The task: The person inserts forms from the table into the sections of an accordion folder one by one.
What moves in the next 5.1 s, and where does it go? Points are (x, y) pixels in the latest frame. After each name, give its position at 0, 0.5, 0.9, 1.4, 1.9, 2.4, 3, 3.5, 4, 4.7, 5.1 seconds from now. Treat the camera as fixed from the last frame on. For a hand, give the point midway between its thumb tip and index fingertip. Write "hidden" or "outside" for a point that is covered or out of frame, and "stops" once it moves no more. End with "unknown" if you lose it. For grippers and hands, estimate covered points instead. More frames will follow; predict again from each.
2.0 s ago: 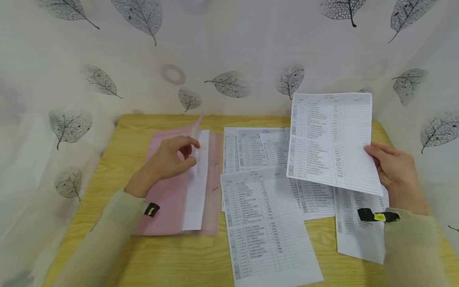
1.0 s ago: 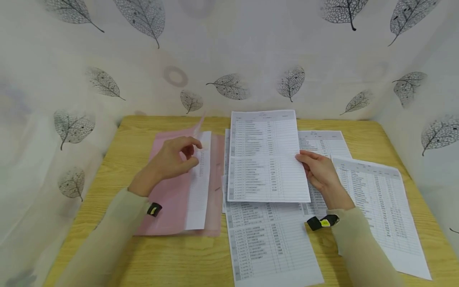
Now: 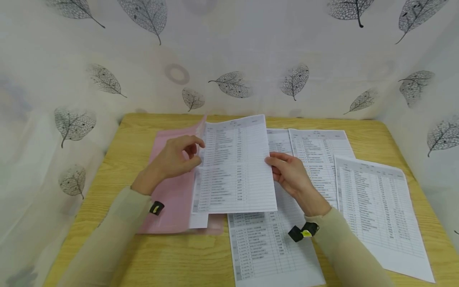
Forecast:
printed paper form: (234, 166) (231, 170) (227, 171) (223, 172) (212, 174) (209, 176) (207, 175) (205, 175) stops
right hand: (267, 157) (264, 162) (262, 162) (259, 162) (245, 165) (233, 169) (228, 166) (223, 167) (220, 175) (215, 177) (212, 178)

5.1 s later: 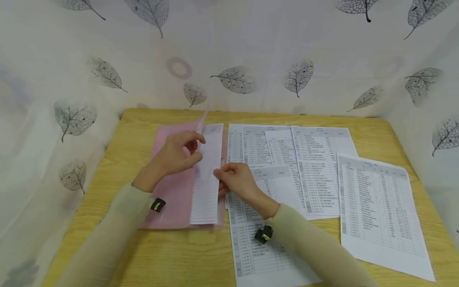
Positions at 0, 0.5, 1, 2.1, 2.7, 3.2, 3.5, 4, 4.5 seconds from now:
printed paper form: (263, 222) (263, 222) (263, 222) (263, 222) (263, 222) (274, 222) (274, 220) (272, 217) (271, 215)
right hand: (214, 175) (208, 177) (207, 177) (277, 159) (291, 166) (291, 174) (289, 170) stops

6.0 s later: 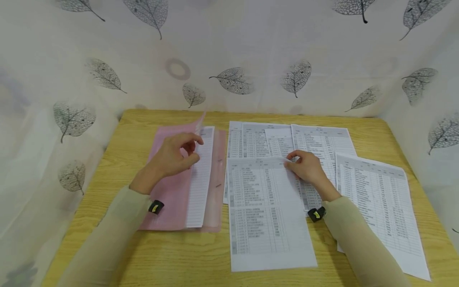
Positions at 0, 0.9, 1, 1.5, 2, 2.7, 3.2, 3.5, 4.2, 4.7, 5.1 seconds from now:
printed paper form: (268, 210) (262, 201) (262, 201) (261, 202) (265, 202) (260, 176) (249, 175) (240, 176) (225, 177) (223, 174) (222, 174)
right hand: (287, 162) (288, 152) (288, 152) (284, 159) (285, 165) (289, 148) (278, 146) (268, 145) (252, 144) (244, 143) (245, 159)

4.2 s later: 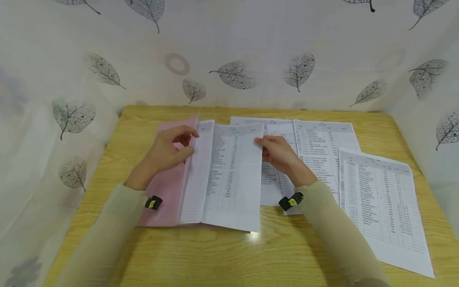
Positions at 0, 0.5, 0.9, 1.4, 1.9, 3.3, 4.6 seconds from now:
printed paper form: (226, 174) (223, 171) (222, 171) (218, 172) (217, 174) (210, 180) (212, 176)
right hand: (253, 140) (245, 140) (246, 155) (229, 155) (226, 162) (211, 162) (288, 144)

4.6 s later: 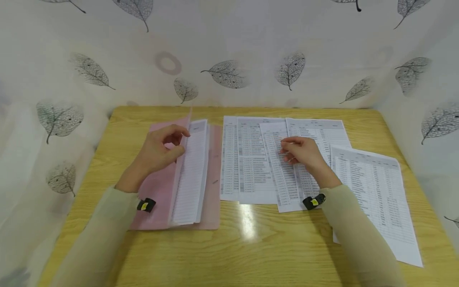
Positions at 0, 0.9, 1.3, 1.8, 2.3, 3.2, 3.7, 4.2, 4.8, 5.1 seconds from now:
printed paper form: (373, 201) (373, 201) (373, 201) (373, 201) (373, 198) (332, 187) (310, 181) (293, 177) (284, 175) (278, 177)
right hand: (281, 143) (376, 148) (396, 160) (394, 169) (394, 165) unknown

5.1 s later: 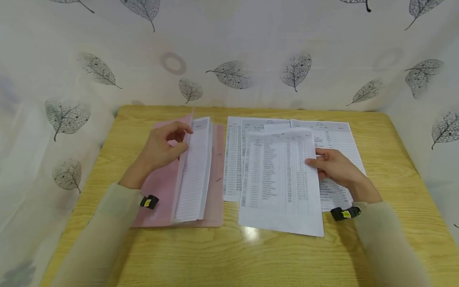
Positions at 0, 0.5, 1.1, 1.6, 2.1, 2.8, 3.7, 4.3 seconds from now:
printed paper form: (281, 179) (273, 164) (257, 163) (252, 163) (252, 162) (255, 163) (249, 163) (232, 170)
right hand: (304, 158) (299, 145) (283, 143) (276, 141) (275, 141) (276, 143) (272, 141) (255, 150)

